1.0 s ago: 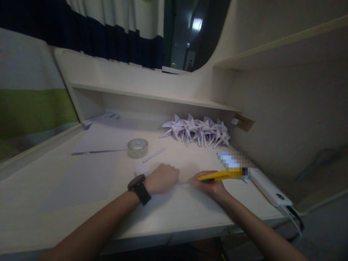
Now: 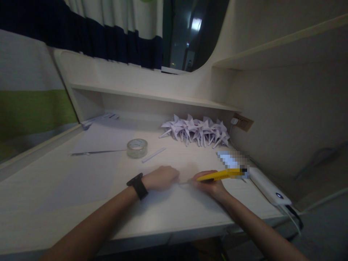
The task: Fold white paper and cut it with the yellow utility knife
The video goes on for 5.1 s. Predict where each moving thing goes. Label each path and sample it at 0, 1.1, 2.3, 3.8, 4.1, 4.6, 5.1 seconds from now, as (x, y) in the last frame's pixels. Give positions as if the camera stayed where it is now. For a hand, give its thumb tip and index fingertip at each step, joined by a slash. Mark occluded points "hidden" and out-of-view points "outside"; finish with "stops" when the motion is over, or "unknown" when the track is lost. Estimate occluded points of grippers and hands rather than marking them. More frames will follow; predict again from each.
yellow utility knife: (217, 175) (220, 171) (220, 183) (218, 183) (218, 184) stops
folded white paper triangle: (158, 191) (159, 188) (167, 174) (166, 180) (169, 177) stops
left hand: (177, 179)/(174, 183) (174, 179)/(173, 182) (171, 173)/(173, 158) (180, 172)/(177, 169) (179, 174)/(176, 172) (181, 175)/(178, 171) (181, 175)/(175, 172)
right hand: (193, 184)/(193, 181) (198, 178)/(198, 173) (193, 178)/(191, 175) (193, 179)/(191, 177) (193, 180)/(192, 178) stops

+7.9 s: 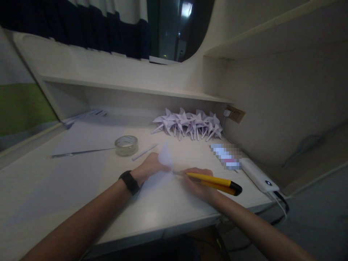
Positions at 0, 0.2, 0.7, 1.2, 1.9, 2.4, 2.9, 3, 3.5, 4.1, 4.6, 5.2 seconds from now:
yellow utility knife: (208, 181) (208, 181) (219, 177) (211, 172) (212, 175) (212, 175) (212, 181) (212, 181) (212, 181) (212, 184) stops
folded white paper triangle: (161, 173) (161, 173) (163, 169) (165, 170) (156, 178) (165, 169) stops
left hand: (172, 170)/(171, 164) (172, 169)/(171, 163) (171, 170)/(166, 169) (172, 174)/(166, 174) (162, 180)/(169, 163) (164, 178)/(164, 171) stops
right hand: (185, 175)/(184, 176) (185, 176)/(183, 176) (189, 171)/(188, 169) (185, 178)/(186, 175) (185, 179)/(184, 177) (185, 178)/(184, 177) (185, 180)/(182, 180) (185, 180)/(182, 181) (184, 180)/(182, 180) (185, 182)/(183, 182) stops

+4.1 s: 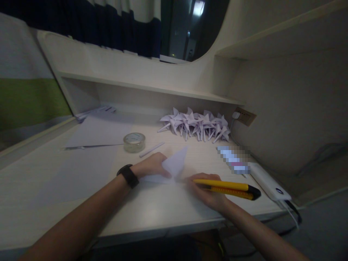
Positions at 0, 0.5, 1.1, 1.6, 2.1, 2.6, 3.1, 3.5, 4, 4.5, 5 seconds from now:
yellow utility knife: (221, 187) (221, 189) (221, 189) (231, 174) (233, 149) (213, 145) (205, 157) (200, 174) (203, 176) (197, 167) (191, 147)
folded white paper triangle: (171, 169) (171, 169) (171, 169) (170, 167) (164, 178) (158, 189) (158, 189) (158, 189) (161, 190) (169, 179) (170, 147)
left hand: (172, 176)/(170, 172) (172, 177)/(171, 172) (171, 176)/(170, 171) (170, 176)/(169, 172) (161, 187)/(163, 179) (178, 160)/(182, 162) (172, 172)/(172, 172) (173, 167)/(173, 167) (154, 202)/(162, 190) (157, 173)/(154, 182) (161, 147)/(157, 152)
right hand: (192, 183)/(190, 183) (192, 183)/(189, 183) (191, 185)/(189, 184) (202, 170)/(201, 167) (218, 146)/(210, 157) (203, 138)/(193, 150) (213, 145)/(214, 134) (202, 178)/(200, 176) (189, 168)/(191, 168) (185, 159)/(188, 161) (181, 139)/(184, 144)

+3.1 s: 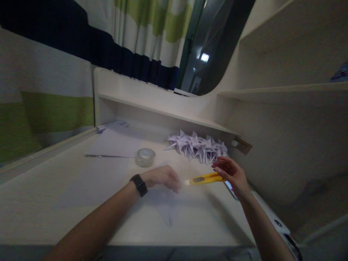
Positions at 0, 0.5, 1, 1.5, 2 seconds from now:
yellow utility knife: (209, 178) (204, 195) (206, 196) (202, 187) (197, 167)
folded white paper triangle: (166, 204) (166, 204) (168, 206) (177, 195) (179, 165)
left hand: (179, 189)/(179, 190) (180, 185)/(179, 185) (160, 218)/(168, 207) (166, 189)/(162, 198) (171, 165)/(166, 169)
right hand: (216, 168)/(217, 159) (205, 199)/(204, 197) (194, 188)/(195, 188) (192, 178)/(193, 181) (189, 160)/(190, 164)

